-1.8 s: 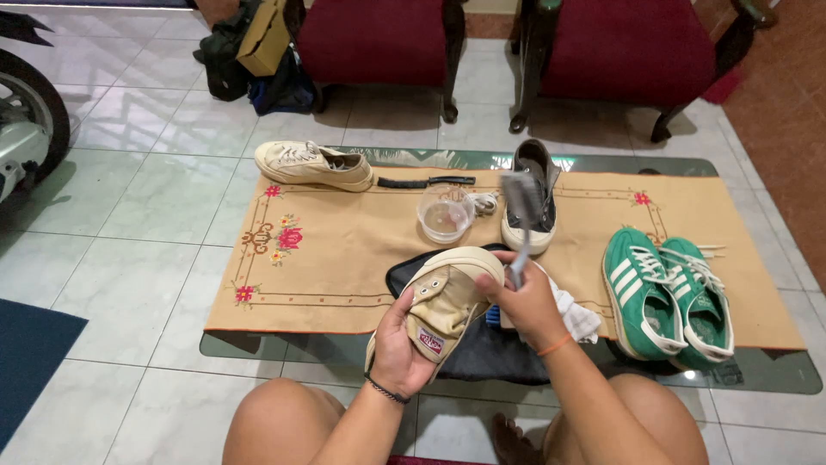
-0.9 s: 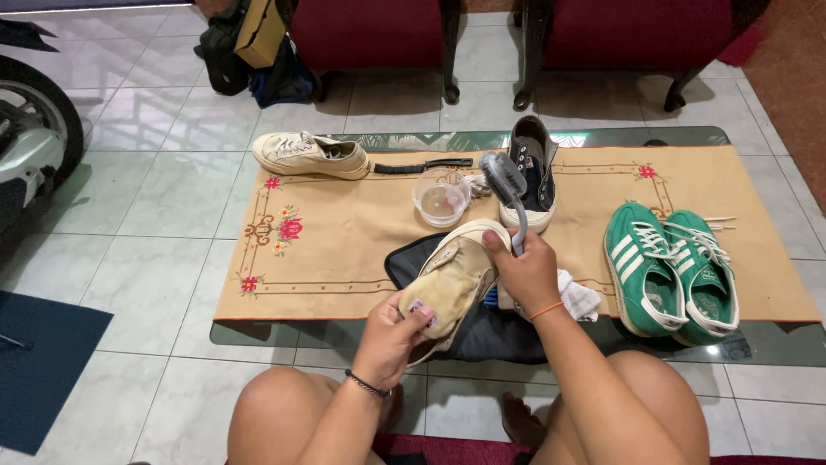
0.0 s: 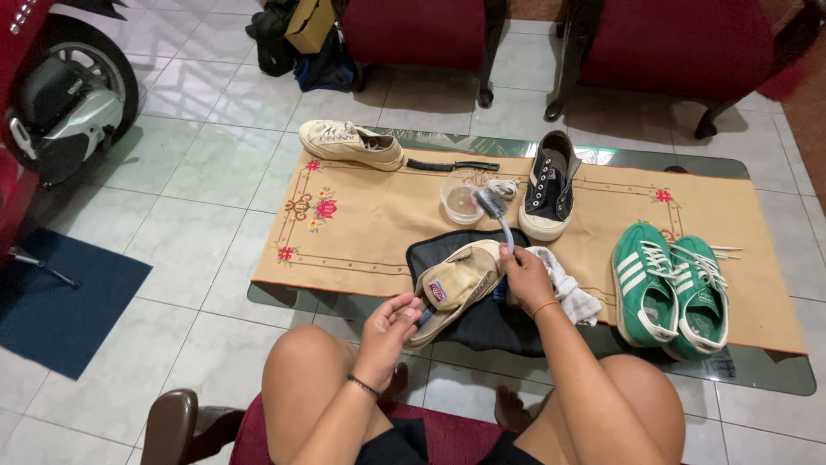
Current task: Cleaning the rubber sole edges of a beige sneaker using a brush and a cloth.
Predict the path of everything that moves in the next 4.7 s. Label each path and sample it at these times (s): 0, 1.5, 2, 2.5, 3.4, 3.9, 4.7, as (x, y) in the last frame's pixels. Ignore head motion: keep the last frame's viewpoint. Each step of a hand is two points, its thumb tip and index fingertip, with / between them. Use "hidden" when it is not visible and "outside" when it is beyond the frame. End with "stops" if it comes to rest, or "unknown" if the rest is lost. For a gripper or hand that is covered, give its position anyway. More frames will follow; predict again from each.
beige sneaker without laces: (454, 287) (451, 288) (437, 281) (411, 289) (411, 309) stops
grey long-handled brush: (501, 225) (523, 322) (547, 309) (525, 314) (527, 222) (494, 205) (502, 214)
left hand: (412, 310)/(413, 296) (425, 374)/(423, 332) (399, 299)/(398, 299) (363, 281)/(370, 275) (381, 313)/(376, 277) (410, 324)/(403, 306) (413, 328)/(402, 311)
right hand: (503, 248)/(499, 263) (522, 322)/(514, 333) (545, 310)/(540, 330) (530, 311)/(517, 327) (531, 247)/(536, 239) (501, 222)/(499, 215) (514, 236)/(512, 217)

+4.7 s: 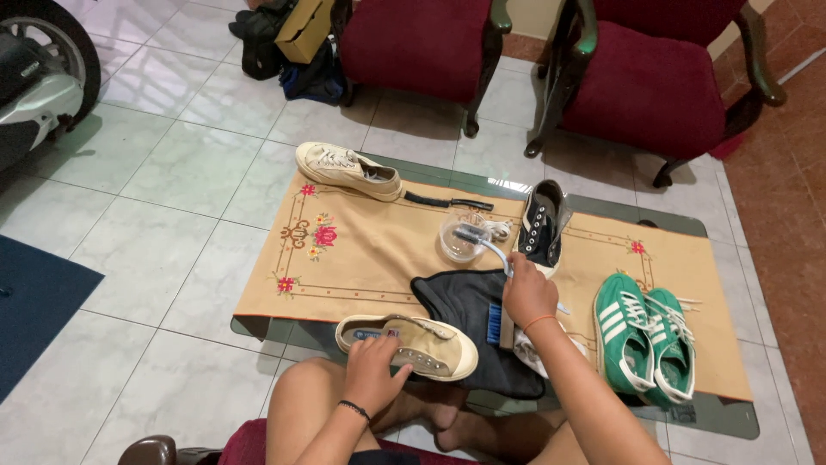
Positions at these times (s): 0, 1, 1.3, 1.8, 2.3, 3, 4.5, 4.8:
beige sneaker without laces: (410, 346) (410, 346) (413, 341) (407, 362) (409, 365) (411, 371) (422, 366) (415, 354)
grey long-handled brush: (501, 258) (498, 271) (500, 270) (515, 269) (480, 317) (479, 313) (466, 330) (457, 368)
left hand: (410, 368)/(400, 351) (406, 367)/(391, 359) (410, 352)/(401, 351) (405, 346)/(406, 341) (402, 348)/(410, 338) (406, 352)/(412, 341) (409, 343)/(416, 332) (395, 346)/(399, 336)
right hand: (511, 280)/(510, 262) (503, 293)/(506, 278) (502, 293)/(507, 292) (515, 286)/(518, 281) (493, 304)/(504, 324) (489, 301)/(499, 319) (473, 320)/(482, 354) (452, 381)/(468, 380)

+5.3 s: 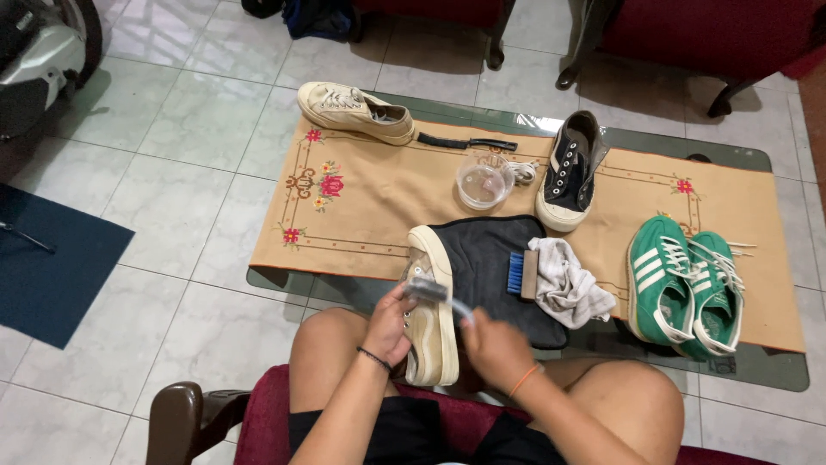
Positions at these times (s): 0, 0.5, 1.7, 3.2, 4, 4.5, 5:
grey long-handled brush: (462, 310) (467, 310) (473, 296) (467, 302) (466, 274) (467, 306) (471, 272)
left hand: (419, 300)/(422, 279) (421, 299)/(423, 275) (429, 299)/(429, 285) (419, 295)/(420, 277) (426, 288)/(427, 271) (421, 292)/(423, 274) (431, 288)/(432, 269)
right hand: (465, 325)/(474, 330) (468, 322)/(482, 331) (472, 309)/(485, 321) (466, 310)/(478, 326) (463, 283)/(475, 298) (465, 318)/(478, 332) (470, 279)/(480, 299)

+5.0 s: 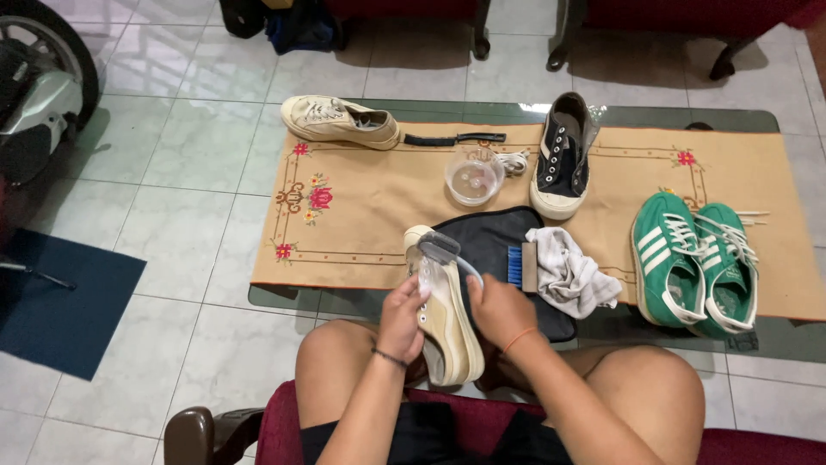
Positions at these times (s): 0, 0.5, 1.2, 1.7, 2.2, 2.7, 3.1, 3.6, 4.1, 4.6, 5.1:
grey long-handled brush: (470, 271) (460, 311) (469, 303) (472, 273) (470, 303) (472, 275) (462, 297) (469, 274) (469, 295) (470, 275) (465, 292)
left hand: (431, 291)/(431, 270) (418, 298)/(420, 278) (420, 297)/(420, 278) (433, 294)/(433, 276) (424, 294)/(424, 280) (435, 293)/(432, 280) (422, 289)/(422, 268) (429, 302)/(432, 280) (421, 285)/(421, 266) (429, 295)/(432, 275) (419, 283)/(417, 263)
right hand: (469, 279)/(483, 297) (460, 322)/(473, 336) (469, 315)/(484, 329) (473, 283)/(486, 299) (471, 317)/(488, 326) (470, 284)/(483, 299) (462, 311)/(479, 324) (471, 284)/(485, 298) (472, 310)/(482, 327) (471, 283)/(486, 298) (464, 304)/(480, 321)

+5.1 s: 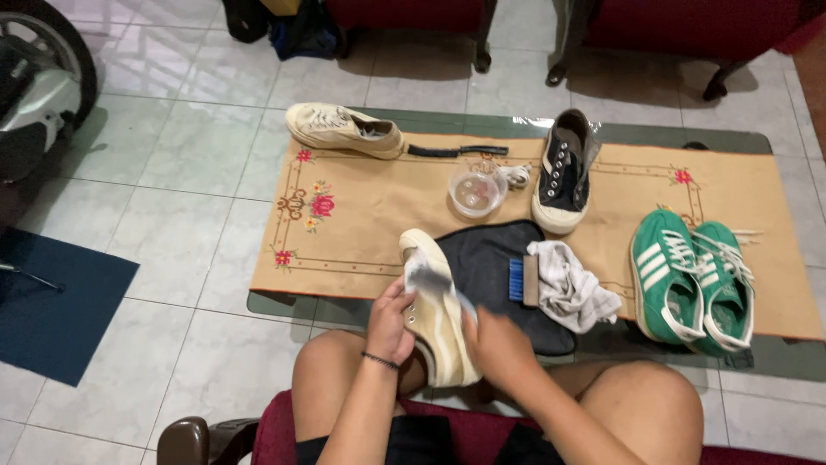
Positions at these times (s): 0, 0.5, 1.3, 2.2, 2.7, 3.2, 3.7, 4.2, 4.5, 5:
beige sneaker without laces: (438, 311) (439, 316) (441, 316) (425, 315) (428, 316) (428, 315) (431, 335) (421, 307) (432, 320) (424, 307)
grey long-handled brush: (463, 304) (470, 299) (464, 283) (486, 292) (472, 302) stops
white cloth: (572, 285) (572, 285) (572, 285) (572, 285) (572, 285) (576, 276) (455, 263) (435, 315) (445, 276) (448, 299)
left hand: (417, 293)/(415, 273) (423, 307)/(423, 288) (427, 301)/(426, 285) (404, 315)/(400, 292) (412, 322)/(408, 299) (412, 316)/(408, 293) (409, 306)/(408, 285) (406, 310)/(409, 287) (415, 309)/(415, 288) (412, 302)/(412, 278)
right hand: (463, 315)/(477, 333) (469, 310)/(480, 325) (462, 295)/(473, 314) (498, 326)/(495, 316) (515, 295)/(536, 272) (591, 260)/(604, 261) (397, 289)/(398, 260) (426, 357)/(413, 343) (469, 263)/(464, 241) (434, 342)/(436, 313)

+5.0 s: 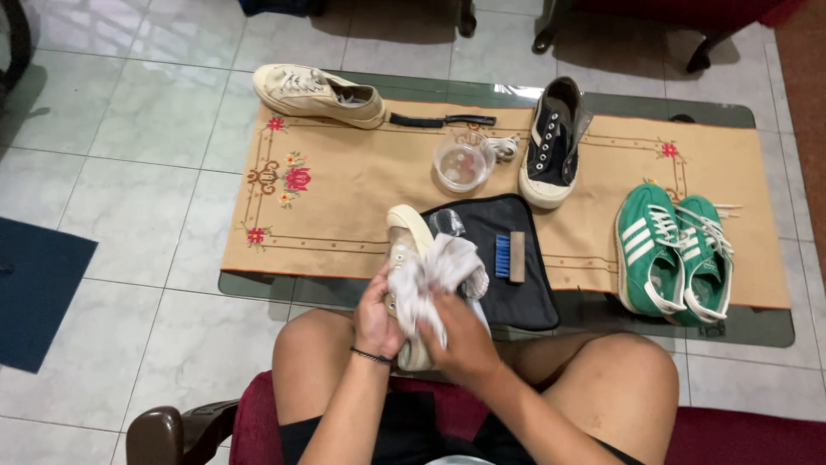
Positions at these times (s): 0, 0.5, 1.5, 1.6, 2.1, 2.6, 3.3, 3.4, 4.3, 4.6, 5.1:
beige sneaker without laces: (409, 287) (421, 311) (422, 270) (423, 272) (420, 265) (420, 278) (436, 274) (431, 277) (422, 266) (416, 270) (418, 274)
grey long-handled brush: (449, 226) (449, 226) (449, 226) (449, 226) (449, 226) (449, 226) (449, 226) (449, 226) (449, 226) (449, 226) (470, 302)
white cloth: (435, 280) (432, 247) (448, 277) (452, 273) (450, 272) (538, 321) (619, 267) (594, 260) stops
left hand: (396, 283)/(396, 257) (399, 281)/(403, 258) (411, 280)/(421, 267) (417, 289)/(426, 271) (420, 285)/(422, 260) (401, 275)/(400, 245) (427, 260)/(454, 244) (432, 266)/(459, 258) (402, 260)/(421, 255) (360, 268)/(369, 254) (322, 331)/(333, 312)
right hand: (420, 325)/(422, 294) (408, 256)/(410, 227) (434, 329)/(430, 291) (433, 320)/(435, 277) (427, 305)/(428, 274) (575, 300)/(565, 295) (617, 273)/(646, 255) (587, 288)/(620, 260) (568, 290)/(601, 264) (571, 292)/(624, 270) (462, 327)/(488, 308)

